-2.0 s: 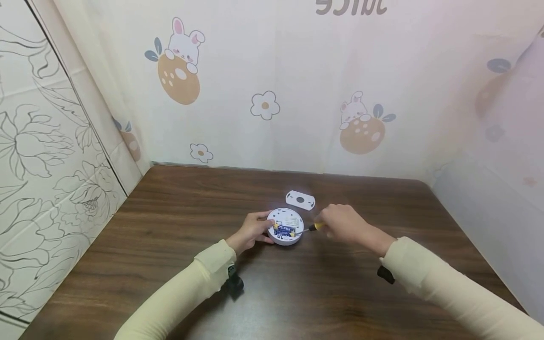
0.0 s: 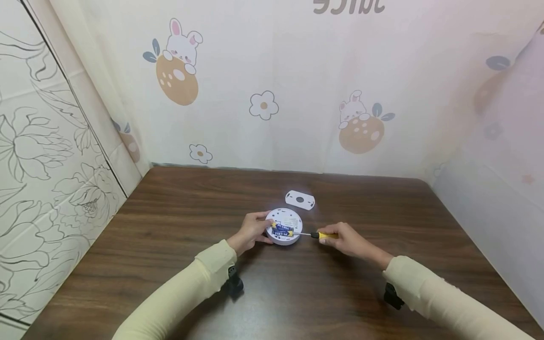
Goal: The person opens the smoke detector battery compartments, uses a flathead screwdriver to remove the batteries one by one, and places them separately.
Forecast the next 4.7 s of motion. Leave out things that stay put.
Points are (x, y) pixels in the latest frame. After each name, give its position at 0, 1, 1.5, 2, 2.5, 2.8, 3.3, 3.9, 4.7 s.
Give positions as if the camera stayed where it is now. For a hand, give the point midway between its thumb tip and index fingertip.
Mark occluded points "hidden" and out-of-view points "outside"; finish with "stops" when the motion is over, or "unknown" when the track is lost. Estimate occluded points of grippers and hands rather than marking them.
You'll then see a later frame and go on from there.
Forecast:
yellow-handled screwdriver: (319, 235) (318, 235) (318, 234) (319, 235) (327, 230) (329, 223) stops
right hand: (326, 239) (325, 239) (324, 240) (325, 240) (333, 234) (337, 228) (342, 225) stops

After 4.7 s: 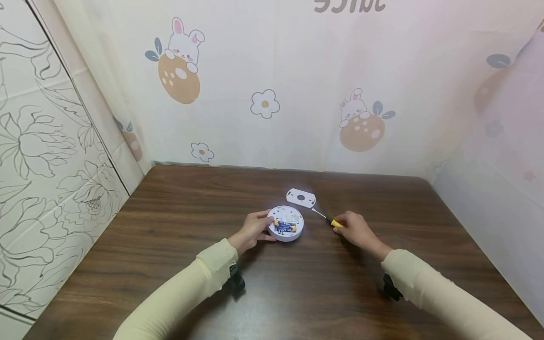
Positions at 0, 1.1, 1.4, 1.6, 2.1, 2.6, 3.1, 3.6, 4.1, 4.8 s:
blue and yellow battery: (286, 230) (286, 230) (286, 230) (286, 230) (286, 230) (287, 229) (289, 227) (290, 218) (289, 204) (284, 191)
right hand: (343, 226) (321, 211) (305, 217) (299, 223) (298, 230) (298, 229) (302, 226) (304, 218) (303, 205) (297, 192)

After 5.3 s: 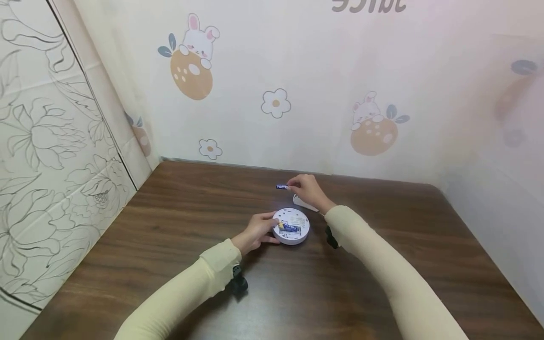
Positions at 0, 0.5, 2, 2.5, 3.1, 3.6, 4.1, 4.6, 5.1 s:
blue and yellow battery: (288, 228) (288, 228) (288, 228) (288, 228) (288, 228) (288, 224) (288, 224) (287, 222) (288, 205)
right hand: (296, 187) (294, 189) (299, 188) (298, 197) (296, 216) (294, 227) (293, 227) (294, 223) (295, 207)

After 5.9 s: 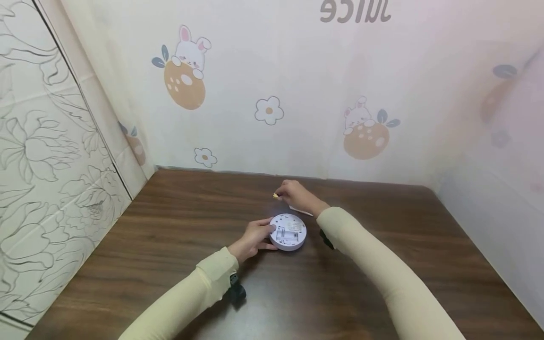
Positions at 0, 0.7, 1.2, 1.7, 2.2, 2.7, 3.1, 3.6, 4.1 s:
right hand: (285, 197) (284, 199) (285, 201) (285, 201) (286, 198) (308, 193) (311, 202) stops

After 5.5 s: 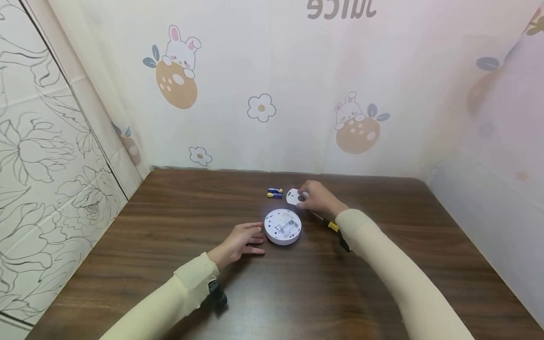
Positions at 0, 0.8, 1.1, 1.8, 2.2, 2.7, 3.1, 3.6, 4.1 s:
white oblong mounting plate: (299, 197) (296, 210) (288, 221) stops
left hand: (269, 228) (275, 226) (273, 221) (273, 222) (273, 221) (275, 223) (275, 221) (282, 219) (285, 225)
right hand: (305, 200) (301, 215) (293, 225) (286, 227) (286, 228) (286, 227) (286, 226) (289, 224) (298, 223)

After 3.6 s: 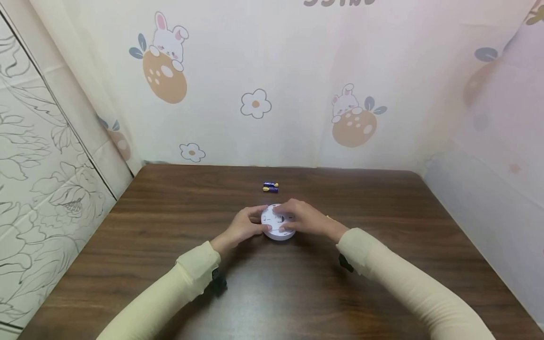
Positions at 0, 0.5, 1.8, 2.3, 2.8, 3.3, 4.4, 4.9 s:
round white smoke detector: (278, 223) (281, 225) (280, 225) (279, 225) (280, 224) (281, 226) (278, 215) (279, 210)
left hand: (277, 217) (281, 223) (279, 222) (277, 221) (273, 219) (274, 220) (272, 204) (274, 210)
right hand: (284, 221) (293, 221) (299, 223) (299, 223) (303, 218) (304, 219) (303, 204) (303, 205)

